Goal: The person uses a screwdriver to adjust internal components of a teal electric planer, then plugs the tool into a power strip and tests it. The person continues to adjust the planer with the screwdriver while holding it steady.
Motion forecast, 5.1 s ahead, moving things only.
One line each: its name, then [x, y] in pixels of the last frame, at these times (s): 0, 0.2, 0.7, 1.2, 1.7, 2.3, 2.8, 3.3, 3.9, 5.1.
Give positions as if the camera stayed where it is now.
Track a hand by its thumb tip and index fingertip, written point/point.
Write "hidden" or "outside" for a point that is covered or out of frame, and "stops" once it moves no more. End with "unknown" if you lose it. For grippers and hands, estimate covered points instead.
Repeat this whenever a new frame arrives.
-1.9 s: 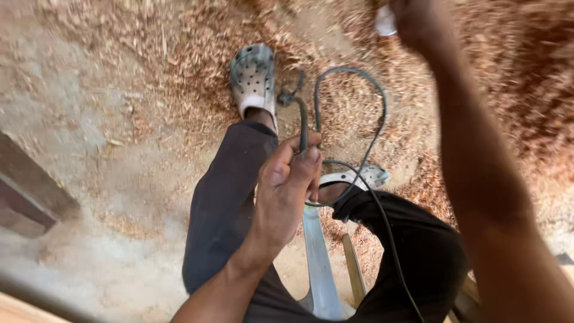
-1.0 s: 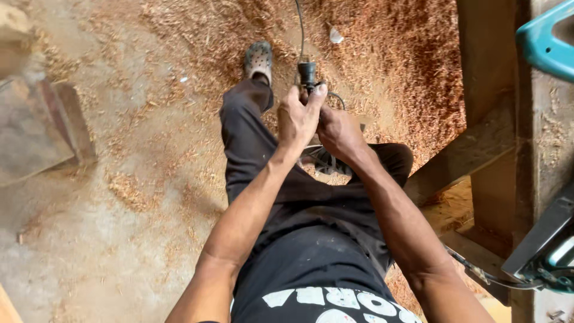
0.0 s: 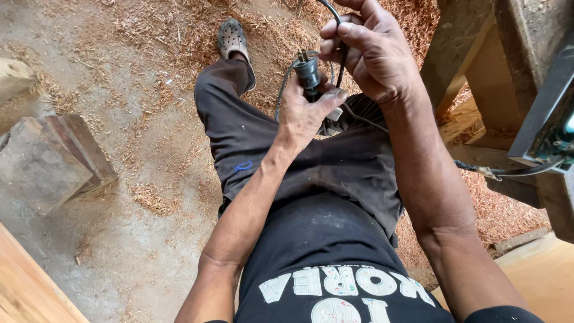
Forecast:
black power plug with cord: [307, 72] [293, 64] [275, 73] [314, 101] [314, 96] [310, 95] [286, 71] [275, 85] stops
white power strip: [334, 113] [331, 122] [342, 94] [328, 78] [311, 78] [302, 76] [286, 59] [277, 76] stops
teal electric planer: [552, 121] [552, 121] [552, 121] [552, 121] [552, 121] [552, 121] [552, 121] outside outside outside
left hand: [340, 95]/[325, 81] [327, 75]/[317, 73] [288, 77]/[284, 79] [316, 110]/[311, 98] [314, 101]/[311, 103] [312, 102]/[307, 104] [287, 75]/[290, 80] [279, 78]/[284, 88] [284, 76]/[288, 87] [284, 77]/[286, 87]
right hand: [346, 22]/[339, 1] [364, 48]/[336, 51] [361, 68]/[331, 79] [336, 69]/[325, 58] [317, 67]/[304, 63] [312, 75]/[300, 72] [452, 119]/[499, 96] outside outside outside

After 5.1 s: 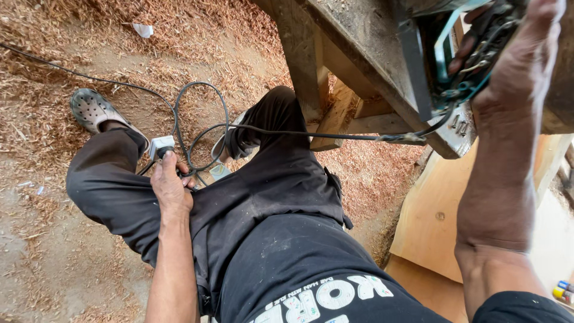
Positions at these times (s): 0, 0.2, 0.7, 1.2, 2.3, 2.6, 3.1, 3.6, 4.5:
black power plug with cord: [165, 153] [167, 151] [167, 153] [168, 160] [173, 165] [170, 162] [174, 152] [175, 149] [176, 143]
white power strip: [161, 144] [164, 143] [164, 144] [165, 151] [168, 157] [166, 154] [171, 146] [172, 142] [174, 137]
teal electric planer: [462, 45] [472, 41] [451, 19] [439, 21] [435, 24] [435, 26] [431, 36] [433, 49] [434, 59]
left hand: [167, 144]/[175, 151] [170, 143]/[178, 151] [170, 141]/[178, 151] [170, 146]/[180, 154] [177, 150]/[184, 158] [174, 148]/[182, 157] [178, 139]/[186, 149] [180, 137]/[186, 145] [182, 132]/[189, 140]
right hand: [555, 31]/[496, 33] [555, 18]/[500, 37] [528, 30]/[471, 40] [502, 16]/[465, 35] [508, 28]/[461, 41] [515, 39]/[461, 39] [511, 44]/[454, 45] [509, 47]/[454, 41] [504, 61]/[450, 44]

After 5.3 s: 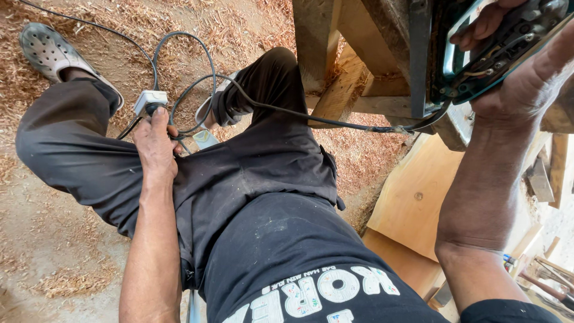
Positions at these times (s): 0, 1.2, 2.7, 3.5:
right hand: [569, 62]/[498, 30] [567, 66]/[487, 38] unknown

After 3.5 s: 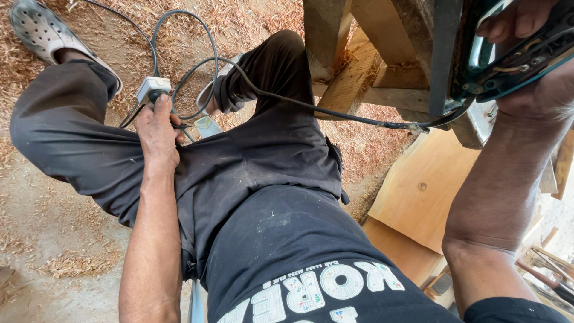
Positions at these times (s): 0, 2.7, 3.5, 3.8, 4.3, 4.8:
black power plug with cord: [156, 96] [162, 101] [145, 123] [139, 117] [167, 99] [168, 98]
white power strip: [154, 88] [160, 92] [145, 110] [136, 103] [166, 89] [165, 88]
left hand: [164, 78]/[173, 90] [173, 82]/[182, 101] [160, 103]/[171, 116] [153, 90]/[164, 115] [176, 80]/[184, 98] [174, 77]/[184, 99]

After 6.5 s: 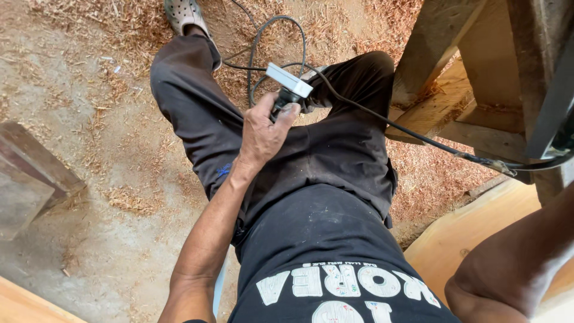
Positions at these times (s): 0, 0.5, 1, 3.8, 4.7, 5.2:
black power plug with cord: [285, 99] [308, 109] [292, 97] [240, 65] [284, 2] [298, 4]
white power strip: [289, 80] [303, 83] [285, 77] hidden hidden hidden
teal electric planer: hidden [544, 127] [544, 127] [544, 127] [544, 127] outside
left hand: [296, 105]/[288, 100] [319, 118]/[304, 113] [308, 105]/[290, 106] [260, 56]/[262, 69] [322, 70]/[319, 63] [417, 108]/[419, 91]

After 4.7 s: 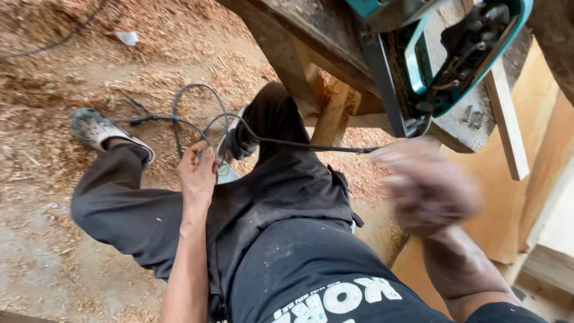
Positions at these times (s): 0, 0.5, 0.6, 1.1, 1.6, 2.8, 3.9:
black power plug with cord: [136, 120] [147, 116] stops
teal electric planer: [439, 49] [431, 60] [432, 59] [427, 62] [426, 59] [438, 46] [439, 53]
left hand: [215, 140]/[211, 133] [294, 142]/[289, 126] [297, 148]/[293, 133] [311, 156]/[306, 139] [323, 121]/[319, 100] outside [377, 175]/[381, 129]
right hand: [395, 173]/[394, 157] [506, 73]/[464, 35] [507, 70]/[463, 32] [511, 73]/[465, 30] [502, 82]/[459, 35] [531, 64]/[453, 37] [535, 68]/[454, 40]

